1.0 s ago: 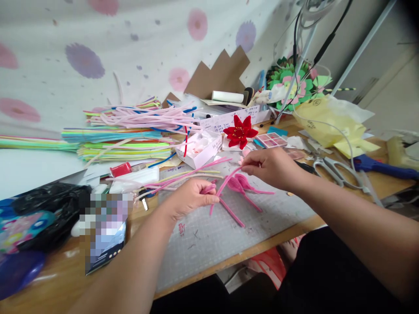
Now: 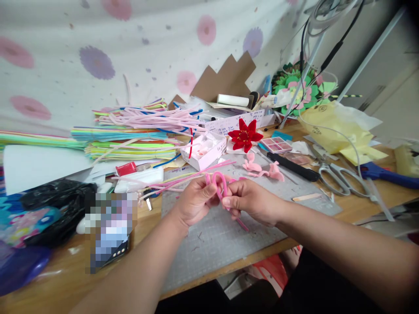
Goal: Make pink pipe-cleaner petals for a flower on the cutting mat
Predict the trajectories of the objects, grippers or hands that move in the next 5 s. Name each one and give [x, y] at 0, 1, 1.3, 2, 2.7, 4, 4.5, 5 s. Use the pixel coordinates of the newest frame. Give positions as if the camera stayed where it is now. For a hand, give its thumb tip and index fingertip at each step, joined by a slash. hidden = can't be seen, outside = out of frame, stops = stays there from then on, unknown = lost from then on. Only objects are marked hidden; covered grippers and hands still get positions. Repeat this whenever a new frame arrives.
bunch of folded pink pipe cleaners: [209, 181] [196, 178] [191, 174] [195, 174] [211, 191] [220, 190] [222, 195] [226, 204]
short pink pipe cleaner: [220, 180] [218, 194] [216, 190] [203, 181] hidden hidden hidden hidden
short pink pipe cleaner: hidden hidden hidden [214, 198] [229, 192] [232, 185] [236, 192] [241, 202]
left hand: [221, 186]/[225, 186] [217, 177]/[214, 185] [212, 172]/[211, 179] [204, 167]/[208, 173] [223, 195]/[219, 202] [237, 193]/[233, 204] [241, 200]/[234, 220] [245, 213]/[238, 236]
right hand: [219, 202]/[230, 210] [223, 206]/[236, 212] [223, 204]/[232, 213] [222, 195]/[230, 204] [243, 195]/[234, 192] [233, 175]/[233, 177] [241, 179]/[239, 179] [245, 187]/[235, 192]

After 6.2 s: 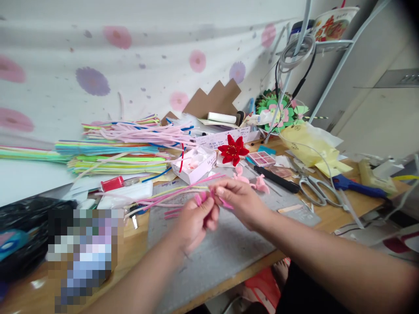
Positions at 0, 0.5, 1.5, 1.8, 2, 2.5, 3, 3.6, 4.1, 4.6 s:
bunch of folded pink pipe cleaners: [200, 199] [154, 177] [196, 198] [206, 207] [209, 211] [205, 200] [207, 205] [185, 188] [194, 197] [192, 193]
long pink pipe cleaner: [204, 181] [191, 187] [196, 192] [203, 195] [218, 208] [218, 214] [212, 225] [219, 213] [216, 209] [209, 207]
left hand: [213, 194]/[214, 202] [167, 171]/[168, 176] [204, 189]/[213, 195] [217, 198]/[218, 205] [222, 204]/[222, 212] [216, 203]/[212, 212] [213, 208]/[212, 220] [203, 188]/[198, 192] [213, 197]/[207, 203] [207, 192]/[206, 197]
right hand: [220, 184]/[216, 187] [206, 181]/[204, 183] [223, 203]/[222, 207] [226, 206]/[213, 202] [228, 209]/[221, 214] [234, 227]/[217, 226] [225, 251]/[216, 249] [232, 210]/[235, 217] [218, 209]/[221, 217] [214, 217]/[214, 228]

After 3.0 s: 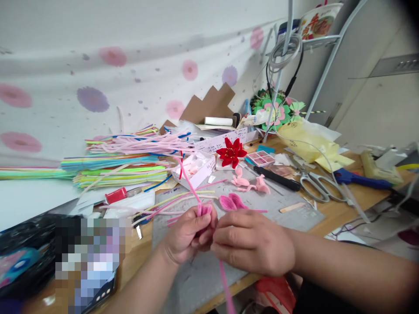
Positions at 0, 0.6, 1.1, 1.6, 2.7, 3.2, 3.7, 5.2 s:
bunch of folded pink pipe cleaners: [205, 211] [183, 196] [192, 204] [190, 200] [187, 196] [188, 196] [186, 194] [210, 215]
long pink pipe cleaner: [211, 231] [218, 218] [216, 214] [208, 213] [213, 200] [221, 198] [220, 197] [216, 242]
left hand: [211, 214]/[211, 226] [200, 194]/[197, 199] [210, 203]/[206, 209] [204, 198]/[204, 204] [203, 196]/[198, 202] [204, 196]/[198, 202] [203, 197]/[200, 200] [229, 224]/[229, 230]
right hand: [223, 257]/[216, 255] [230, 215]/[233, 222] [217, 214]/[220, 222] [214, 222]/[215, 233] [237, 201]/[241, 211] [247, 194]/[237, 193] unknown

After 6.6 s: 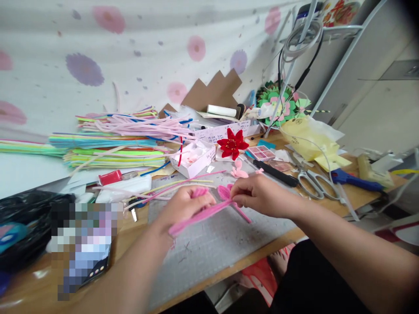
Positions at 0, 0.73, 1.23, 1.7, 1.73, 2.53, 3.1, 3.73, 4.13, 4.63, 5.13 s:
bunch of folded pink pipe cleaners: [199, 193] [194, 190] [203, 198] [199, 191] [198, 190] [204, 196] [203, 197] [198, 189] [195, 189] [182, 184] [178, 183]
long pink pipe cleaner: [203, 215] [210, 187] [209, 186] [209, 182] [209, 182] [214, 186] [215, 187] [209, 191] [206, 191] [196, 182] [195, 182]
short folded pink pipe cleaner: hidden hidden [206, 194] [221, 186] [221, 186] [225, 200] [228, 193] [216, 206] [219, 209] [210, 195] [211, 200]
left hand: [213, 196]/[209, 206] [209, 188]/[204, 198] [212, 196]/[211, 204] [214, 191]/[210, 196] [214, 191]/[210, 196] [216, 199]/[213, 204] [216, 195]/[212, 203] [213, 190]/[207, 198] [212, 189]/[208, 194] [200, 182]/[200, 184] [198, 181]/[195, 185]
right hand: [234, 200]/[236, 205] [213, 197]/[218, 203] [212, 193]/[210, 193] [229, 178]/[235, 178] [230, 178]/[236, 178] [224, 198]/[225, 195] [238, 181]/[229, 181] [221, 200]/[215, 202] [225, 206]/[217, 197] [212, 205]/[215, 213] [212, 208]/[218, 222]

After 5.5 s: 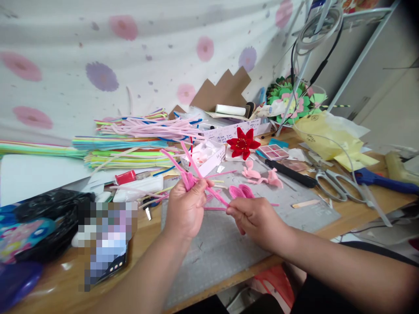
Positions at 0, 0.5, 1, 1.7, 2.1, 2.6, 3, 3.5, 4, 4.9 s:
bunch of folded pink pipe cleaners: [188, 181] [190, 186] [205, 185] [207, 189] [206, 188] [198, 184] [209, 186] [217, 197] hidden hidden
long pink pipe cleaner: [204, 182] [205, 179] [208, 177] [211, 177] [210, 177] [206, 179] [219, 183] [229, 180] [224, 188] [224, 183]
short folded pink pipe cleaner: [225, 205] [230, 205] [230, 202] [231, 198] [229, 202] [232, 200] [220, 221] [222, 224] [222, 220] hidden
short folded pink pipe cleaner: hidden hidden hidden hidden hidden hidden hidden [222, 191] [233, 195] [244, 185]
left hand: [208, 180]/[203, 185] [218, 189]/[215, 186] [222, 187]/[219, 193] [225, 193]/[221, 196] [226, 193]/[222, 192] [217, 184]/[214, 186] [222, 187]/[220, 192] [227, 194]/[226, 197] [228, 190]/[226, 193] [224, 190]/[221, 195]
right hand: [229, 208]/[240, 224] [230, 214]/[234, 222] [231, 209]/[234, 221] [233, 197]/[235, 204] [232, 198]/[234, 204] [234, 199]/[236, 204] [235, 194]/[231, 192] [235, 188]/[238, 191] [239, 182]/[245, 181] [259, 169]/[258, 168]

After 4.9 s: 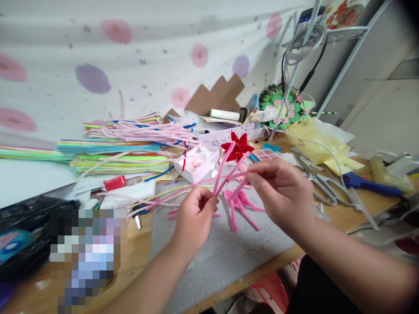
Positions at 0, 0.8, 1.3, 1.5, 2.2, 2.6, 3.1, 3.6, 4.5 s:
long pink pipe cleaner: [217, 189] [217, 195] [213, 194] [210, 195] [213, 211] [213, 213] [210, 210] [206, 203] [204, 188]
short folded pink pipe cleaner: [236, 192] [221, 204] [214, 223] [206, 224] hidden hidden hidden hidden hidden
left hand: [218, 197]/[214, 202] [220, 198]/[218, 201] [215, 195]/[213, 196] [213, 194]/[210, 197] [216, 196]/[216, 201] [220, 200]/[214, 204] [210, 192]/[211, 200] [210, 190]/[210, 199] [209, 189]/[210, 194]
right hand: [252, 176]/[250, 175] [229, 194]/[224, 180] [215, 202]/[216, 192] [218, 203]/[212, 204] [220, 214]/[218, 221] [221, 214]/[215, 222] [226, 221]/[221, 226] [218, 223]/[224, 234] [237, 207]/[232, 211]

